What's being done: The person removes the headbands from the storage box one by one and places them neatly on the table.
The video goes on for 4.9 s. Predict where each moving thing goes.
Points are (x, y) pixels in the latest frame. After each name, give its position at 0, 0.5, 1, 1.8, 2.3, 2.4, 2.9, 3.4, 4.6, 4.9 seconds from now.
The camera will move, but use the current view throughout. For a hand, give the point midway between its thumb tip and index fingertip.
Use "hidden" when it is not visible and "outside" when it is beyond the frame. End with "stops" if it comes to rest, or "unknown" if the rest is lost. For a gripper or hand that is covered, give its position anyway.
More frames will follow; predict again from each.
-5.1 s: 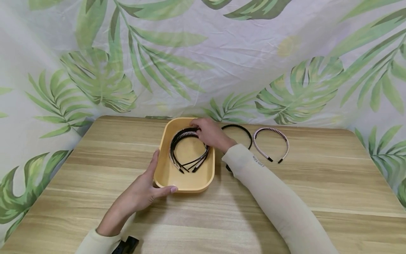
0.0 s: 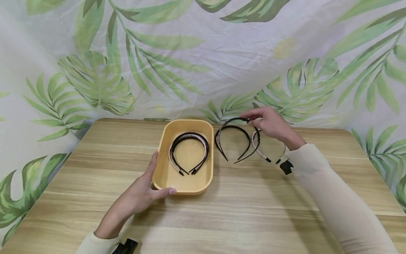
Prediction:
black headband with silver decoration: (239, 139) (264, 140) (283, 141) (302, 145) (308, 145) (309, 145) (308, 147) stops
right hand: (237, 120) (258, 120) (276, 121) (293, 127) (298, 127) stops

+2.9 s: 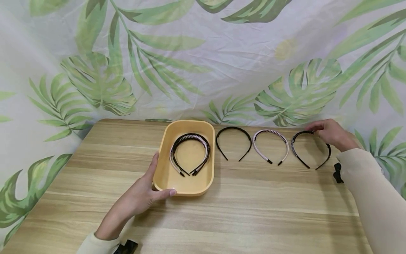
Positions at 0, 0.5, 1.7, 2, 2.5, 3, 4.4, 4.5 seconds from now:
right hand: (302, 131) (301, 132) (299, 131) (299, 132) (296, 133) (287, 131) (232, 132) (227, 132)

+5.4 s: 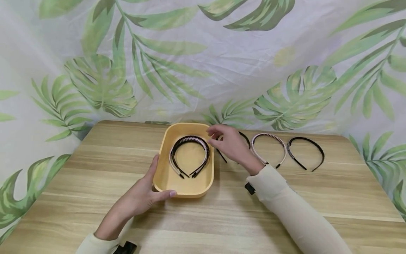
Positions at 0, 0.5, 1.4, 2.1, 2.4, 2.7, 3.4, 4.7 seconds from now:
right hand: (199, 136) (190, 133) (184, 133) (182, 134) (183, 135) (184, 135) (186, 135) (181, 135)

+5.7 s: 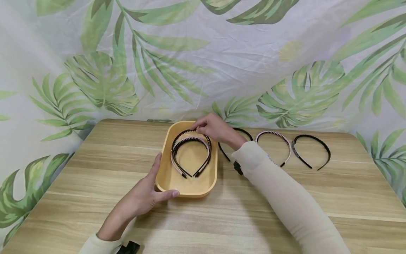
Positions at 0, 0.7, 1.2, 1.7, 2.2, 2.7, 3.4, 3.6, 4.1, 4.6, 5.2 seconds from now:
thin black toothed headband: (192, 152) (198, 150) (215, 152) (232, 160) (243, 167) (240, 178) (237, 185) stops
right hand: (187, 130) (196, 126) (210, 129) (226, 136) (237, 144) (234, 155) (231, 162) stops

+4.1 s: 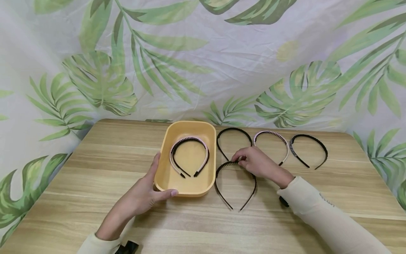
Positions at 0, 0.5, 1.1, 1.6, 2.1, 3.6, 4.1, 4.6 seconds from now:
right hand: (228, 161) (228, 163) (228, 162) (228, 162) (228, 161) (208, 147) (194, 143) (186, 138)

